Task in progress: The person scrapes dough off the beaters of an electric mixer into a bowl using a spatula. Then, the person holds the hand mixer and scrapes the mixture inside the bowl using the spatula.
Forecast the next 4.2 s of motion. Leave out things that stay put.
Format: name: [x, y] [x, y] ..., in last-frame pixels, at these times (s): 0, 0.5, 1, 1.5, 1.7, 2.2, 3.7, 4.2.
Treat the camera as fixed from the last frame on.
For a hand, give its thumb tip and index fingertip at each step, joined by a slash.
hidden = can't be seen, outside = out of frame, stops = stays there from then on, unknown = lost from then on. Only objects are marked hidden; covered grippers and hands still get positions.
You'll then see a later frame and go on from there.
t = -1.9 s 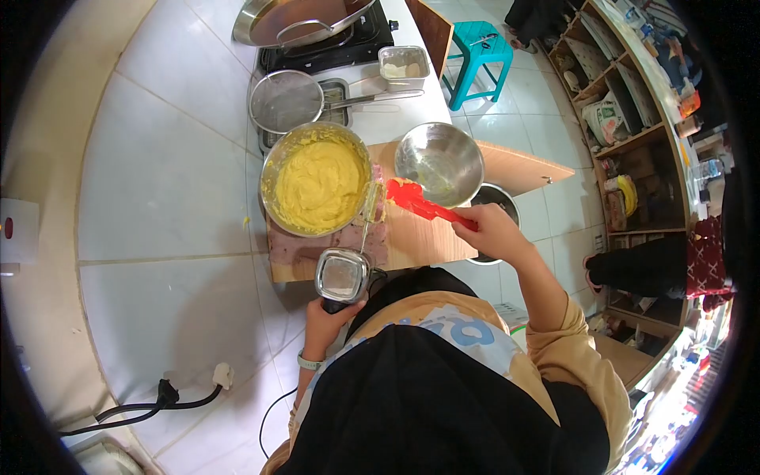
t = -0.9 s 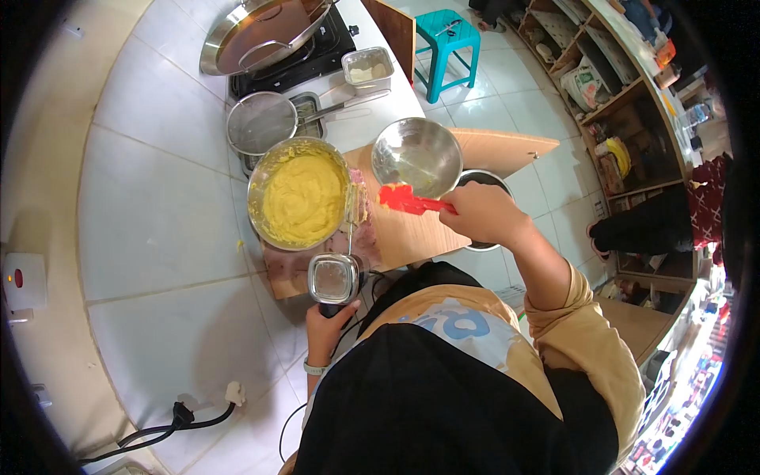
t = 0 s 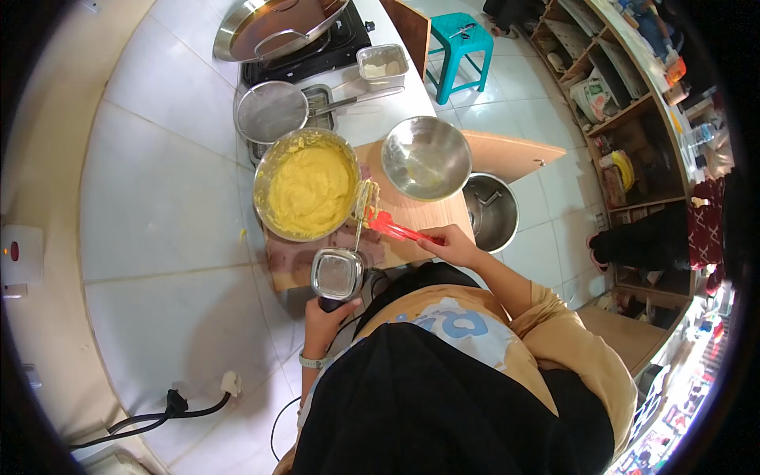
red spatula: [401, 232] [404, 216] [403, 239] [414, 207] [414, 216] [388, 219] [339, 185] [346, 170]
silver and black electric hand mixer: [337, 274] [337, 278] [337, 279] [337, 276] [338, 275] [317, 287] [293, 261] [295, 260]
left hand: [357, 302]/[350, 298] [357, 307]/[350, 299] [354, 309]/[346, 298] [355, 304]/[347, 296] [355, 303]/[348, 296] [342, 312]/[336, 308] [312, 285]/[311, 288] [315, 283]/[314, 288]
right hand: [422, 242]/[418, 236] [428, 233]/[424, 232] [426, 248]/[421, 252] [442, 224]/[439, 229] [442, 231]/[443, 233] [414, 227]/[418, 228] [359, 171]/[360, 169] [370, 162]/[369, 161]

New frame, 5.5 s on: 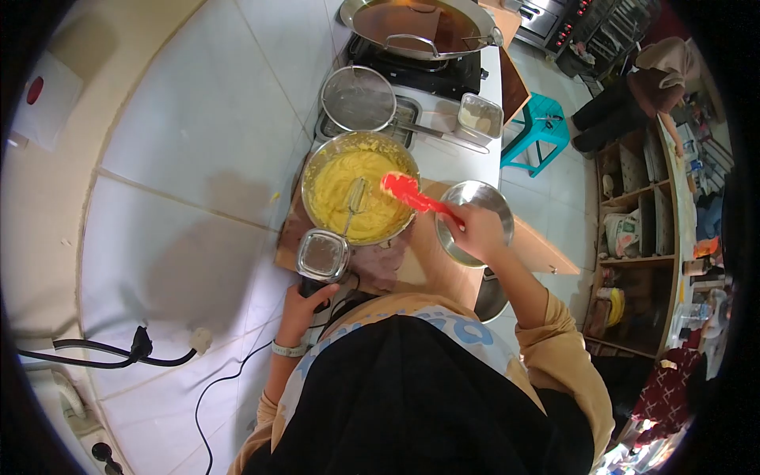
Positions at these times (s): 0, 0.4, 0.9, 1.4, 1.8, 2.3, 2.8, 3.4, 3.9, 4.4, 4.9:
red spatula: [423, 202] [408, 197] [395, 201] [383, 204] [408, 201] [381, 174] [378, 179] [369, 193] [379, 192] [389, 188] [421, 182]
silver and black electric hand mixer: [323, 255] [332, 258] [334, 260] [352, 264] [353, 264] [353, 265] [351, 265] [354, 263] [359, 266] [359, 265] [323, 255]
left hand: [336, 287]/[329, 290] [346, 290]/[337, 290] [350, 291]/[339, 289] [364, 297]/[342, 291] [363, 297]/[344, 291] [364, 297]/[345, 292] [362, 298]/[342, 292] [365, 295]/[342, 296] [370, 298]/[339, 295] [368, 298]/[339, 295] [335, 286]/[327, 293]
right hand: [445, 219]/[445, 212] [436, 206]/[441, 203] [423, 208]/[432, 207] [404, 199]/[406, 196] [443, 199]/[446, 196] [432, 158]/[412, 155] [416, 154]/[402, 158] [398, 181]/[400, 180] [416, 176]/[411, 175] [430, 166]/[419, 167] [451, 193]/[450, 188]

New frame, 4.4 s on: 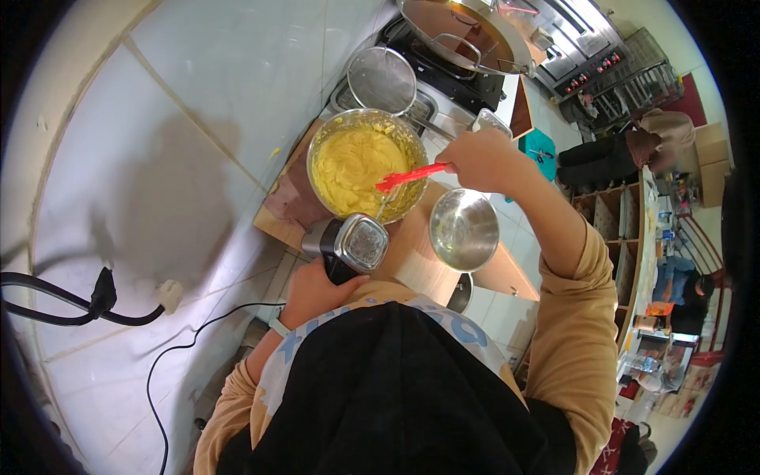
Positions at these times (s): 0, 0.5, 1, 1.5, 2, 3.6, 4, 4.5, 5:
red spatula: [416, 173] [443, 176] [428, 171] [423, 184] [419, 189] [450, 213] [461, 200] [356, 161] [309, 158]
silver and black electric hand mixer: [360, 243] [325, 225] [328, 224] [328, 224] [328, 225] hidden [322, 222] stops
left hand: [366, 280]/[330, 270] [333, 260]/[319, 266] stops
right hand: [463, 164]/[450, 161] [470, 195]/[467, 190] [452, 191]/[453, 194] [448, 199]/[451, 203] [444, 205]/[447, 210] [479, 246]/[465, 226] [487, 241]/[480, 221] [396, 175]/[391, 170] [331, 166]/[335, 163]

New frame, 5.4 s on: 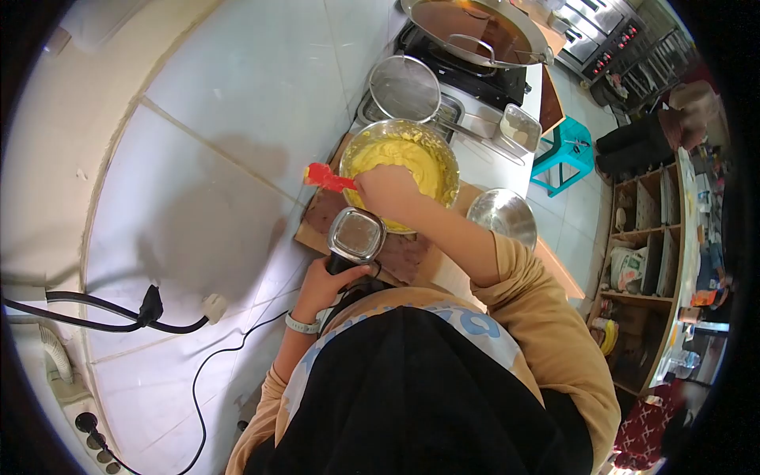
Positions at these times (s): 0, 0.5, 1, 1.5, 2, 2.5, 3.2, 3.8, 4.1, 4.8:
red spatula: [336, 182] [477, 151] [476, 221] [479, 203] [427, 189] [441, 203] [404, 194] [419, 196] [406, 198] [443, 209]
silver and black electric hand mixer: [356, 236] [357, 236] [357, 235] [353, 233] [339, 224] [348, 227] [324, 223] [324, 221] [330, 226] [346, 234]
left hand: [365, 269]/[353, 277] [366, 268]/[357, 272] [365, 269]/[353, 273] [358, 265]/[348, 269] [338, 249]/[337, 257] [346, 255]/[342, 260] [314, 243]/[322, 255] [317, 241]/[324, 252] [328, 251]/[330, 257] [351, 265]/[346, 267]
right hand: [364, 189]/[369, 192] [501, 186]/[495, 174] [501, 257]/[491, 235] [505, 242]/[499, 221] [456, 224]/[445, 204] [477, 228]/[464, 213] [427, 206]/[426, 212] [443, 213]/[440, 222] [428, 210]/[427, 220] [469, 229]/[456, 226]

